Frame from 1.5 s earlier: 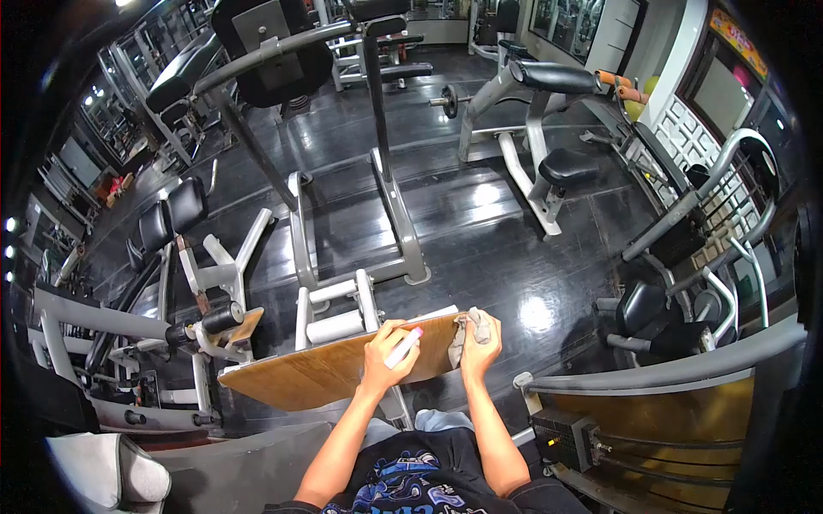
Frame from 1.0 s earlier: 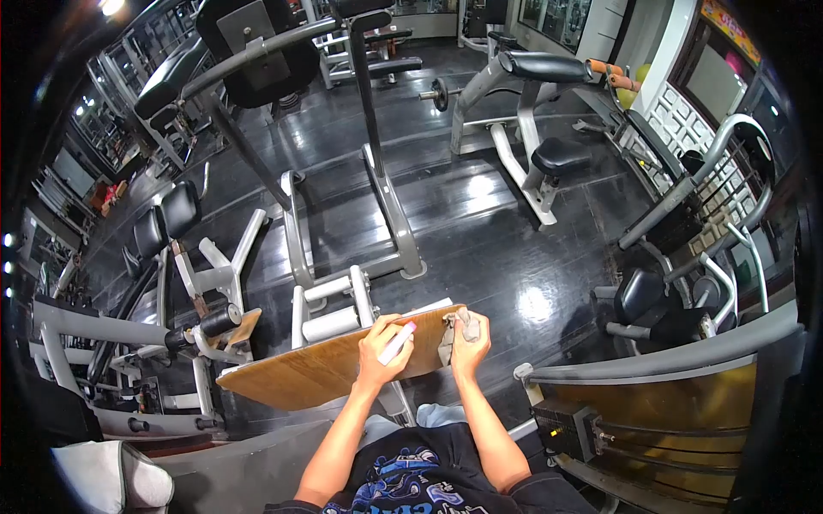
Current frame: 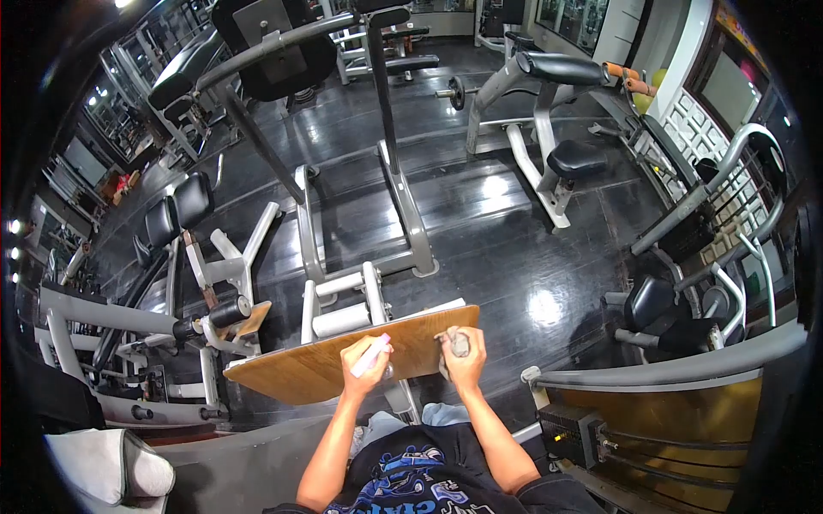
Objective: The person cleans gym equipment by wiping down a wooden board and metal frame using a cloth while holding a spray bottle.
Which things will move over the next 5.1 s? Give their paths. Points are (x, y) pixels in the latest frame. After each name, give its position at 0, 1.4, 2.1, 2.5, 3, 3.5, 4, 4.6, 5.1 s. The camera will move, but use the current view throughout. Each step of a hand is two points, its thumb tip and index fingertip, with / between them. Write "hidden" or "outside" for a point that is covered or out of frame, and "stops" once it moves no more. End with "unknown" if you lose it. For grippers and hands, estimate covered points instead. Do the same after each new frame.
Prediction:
clear spray bottle with pink nozzle: (370, 357) (380, 370) (366, 378) (361, 387) (338, 388) (331, 393) (306, 393) (285, 404) (276, 406)
small beige cleaning cloth: (453, 347) (442, 347) (420, 347) (411, 353) (401, 354) (391, 355) (382, 364) (360, 368) (349, 371)
left hand: (387, 349)/(387, 345) (396, 363)/(390, 364) (378, 370)/(375, 371) (375, 376)/(372, 377) (348, 376)/(347, 379) (344, 383)/(345, 386) (316, 386)/(319, 390) (296, 398)/(299, 401) (286, 401)/(289, 403)
right hand: (447, 338)/(458, 333) (435, 342)/(442, 332) (415, 348)/(417, 337) (409, 356)/(408, 347) (399, 354)/(396, 346) (391, 357)/(389, 347) (378, 353)/(388, 348) (359, 357)/(367, 352) (345, 362)/(353, 358)

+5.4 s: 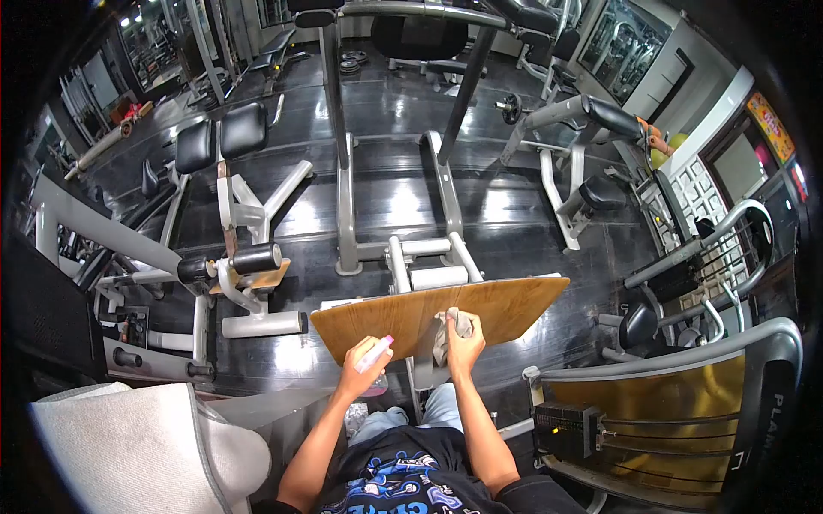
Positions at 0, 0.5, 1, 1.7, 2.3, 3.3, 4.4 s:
clear spray bottle with pink nozzle: (374, 359) (370, 359) (366, 358) (368, 361) (347, 373) (334, 380) (322, 394)
small beige cleaning cloth: (450, 332) (443, 333) (433, 332) (424, 334) (405, 334) (363, 342) (356, 348)
left hand: (390, 352)/(388, 354) (386, 350)/(385, 351) (380, 349)/(379, 349) (385, 350)/(377, 356) (361, 362)/(356, 365) (348, 364)/(344, 370) (335, 379)/(334, 382)
right hand: (447, 317)/(454, 318) (442, 319)/(450, 322) (430, 322)/(439, 325) (418, 321)/(426, 319) (399, 334)/(405, 328) (361, 343)/(365, 333) (360, 352)/(355, 343)

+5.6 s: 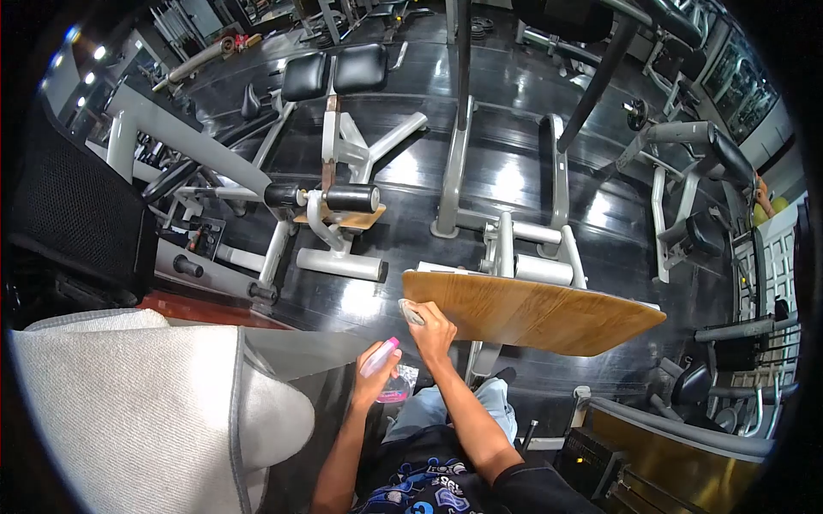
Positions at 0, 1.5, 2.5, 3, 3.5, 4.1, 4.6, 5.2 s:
clear spray bottle with pink nozzle: (382, 364) (398, 365) (408, 363) (410, 362) (421, 359) (435, 356) (457, 356) (464, 354)
small beige cleaning cloth: (411, 312) (456, 321) (474, 329) (485, 327) (497, 327) (505, 333) (514, 333) (526, 340)
left hand: (400, 351)/(397, 357) (416, 355)/(413, 358) (425, 354)/(423, 359) (427, 353)/(425, 358) (441, 350)/(435, 355) (458, 348)/(451, 351) (480, 352)/(475, 353) (486, 351)/(479, 351)
right hand: (411, 316)/(410, 305) (456, 323)/(462, 313) (478, 337)/(475, 322) (483, 330)/(487, 318) (493, 329)/(499, 321) (501, 334)/(509, 325) (510, 335)/(520, 326) (518, 339)/(529, 335)

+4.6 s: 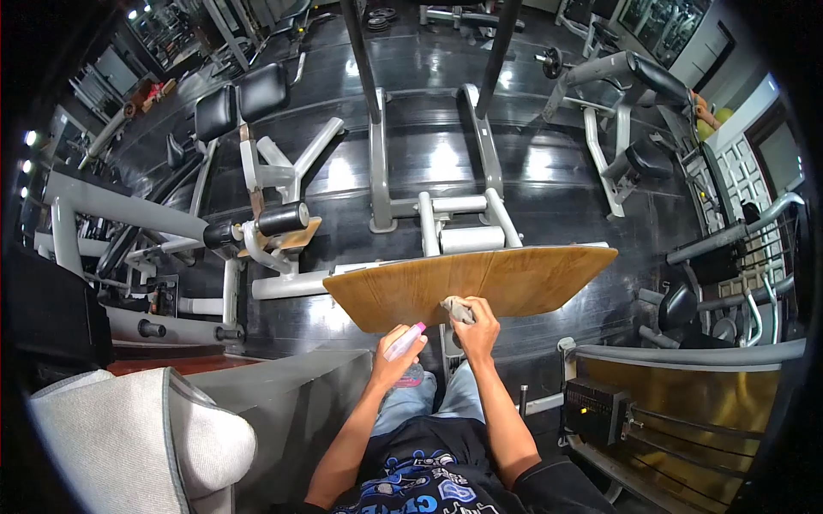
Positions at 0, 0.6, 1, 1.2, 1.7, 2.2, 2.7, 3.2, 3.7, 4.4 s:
clear spray bottle with pink nozzle: (404, 347) (411, 343) (414, 341) (416, 341) (419, 341) (422, 337) (428, 329) (432, 327) (438, 329) (465, 337)
small beige cleaning cloth: (458, 310) (474, 313) (481, 310) (490, 315) (486, 314) (491, 313) (499, 312) (508, 312) (516, 314) (542, 294)
right hand: (454, 313)/(461, 301) (466, 315)/(476, 308) (475, 309)/(487, 305) (490, 306)/(500, 301) (499, 300)/(504, 301) (503, 301)/(508, 300) (514, 299)/(519, 299) (519, 301)/(524, 300) (529, 298)/(532, 297) (553, 282)/(557, 281)

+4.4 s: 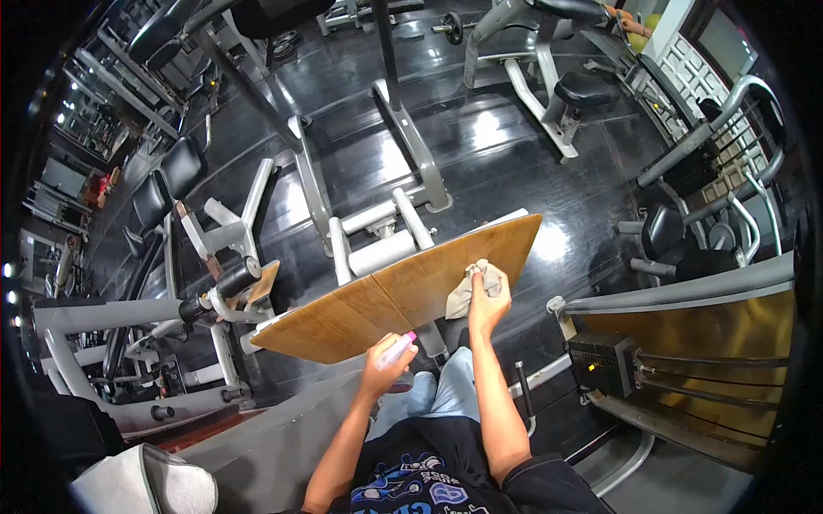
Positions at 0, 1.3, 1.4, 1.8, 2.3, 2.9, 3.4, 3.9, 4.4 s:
clear spray bottle with pink nozzle: (396, 355) (435, 334) (435, 335) (442, 331) (450, 328) (478, 316) (493, 301) (479, 318) (478, 319)
small beige cleaning cloth: (471, 287) (497, 293) (501, 283) (505, 287) (512, 283) (520, 286) (548, 317) (503, 300) (509, 298)
left hand: (416, 348)/(412, 349) (453, 321)/(450, 324) (451, 321)/(449, 324) (457, 319)/(455, 321) (466, 316)/(463, 321) (495, 305)/(486, 314) (505, 288)/(496, 298) (494, 311)/(484, 317) (492, 310)/(483, 317)
right hand: (478, 270)/(485, 267) (497, 278)/(504, 279) (502, 267)/(510, 268) (509, 270)/(514, 270) (517, 266)/(522, 267) (525, 269)/(528, 270) (550, 300)/(554, 300) (509, 285)/(514, 287) (514, 279)/(519, 281)

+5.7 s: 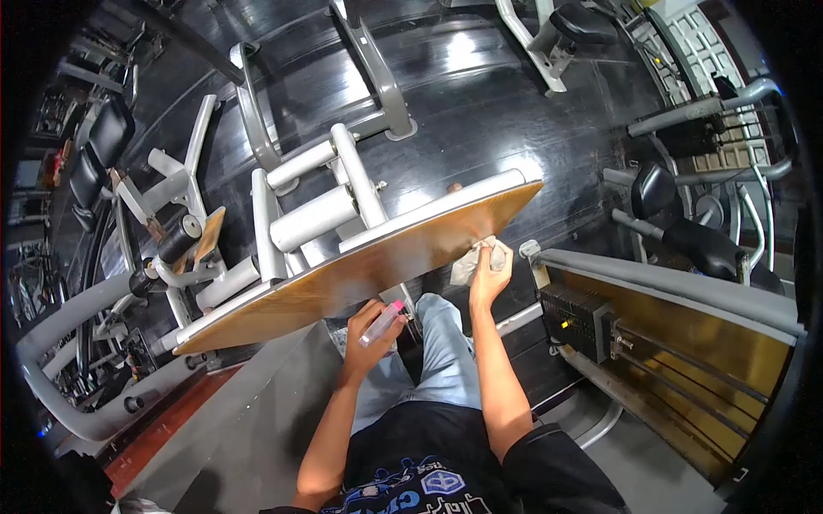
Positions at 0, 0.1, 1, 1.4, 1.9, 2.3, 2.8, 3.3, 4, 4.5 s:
clear spray bottle with pink nozzle: (381, 325) (372, 331) (342, 321) (343, 322) (344, 324) (357, 325) (326, 348) (315, 350) (312, 353) (319, 348)
small beige cleaning cloth: (473, 261) (462, 266) (425, 279) (426, 273) (412, 281) (409, 320) (417, 280) (378, 298) (372, 309) (373, 325)
left hand: (403, 319)/(393, 323) (394, 325)/(383, 328) (365, 320)/(355, 318) (363, 325)/(359, 322) (365, 325)/(356, 322) (375, 313)/(363, 322) (343, 335)/(336, 341) (327, 338)/(325, 344) (323, 338)/(321, 344) (331, 335)/(324, 346)
right hand: (484, 245)/(491, 243) (472, 251)/(479, 248) (442, 261)/(450, 259) (444, 258)/(453, 254) (427, 264)/(435, 260) (423, 301)/(429, 296) (434, 266)/(438, 262) (393, 283)/(401, 280) (379, 291)/(387, 290) (382, 307)/(387, 306)

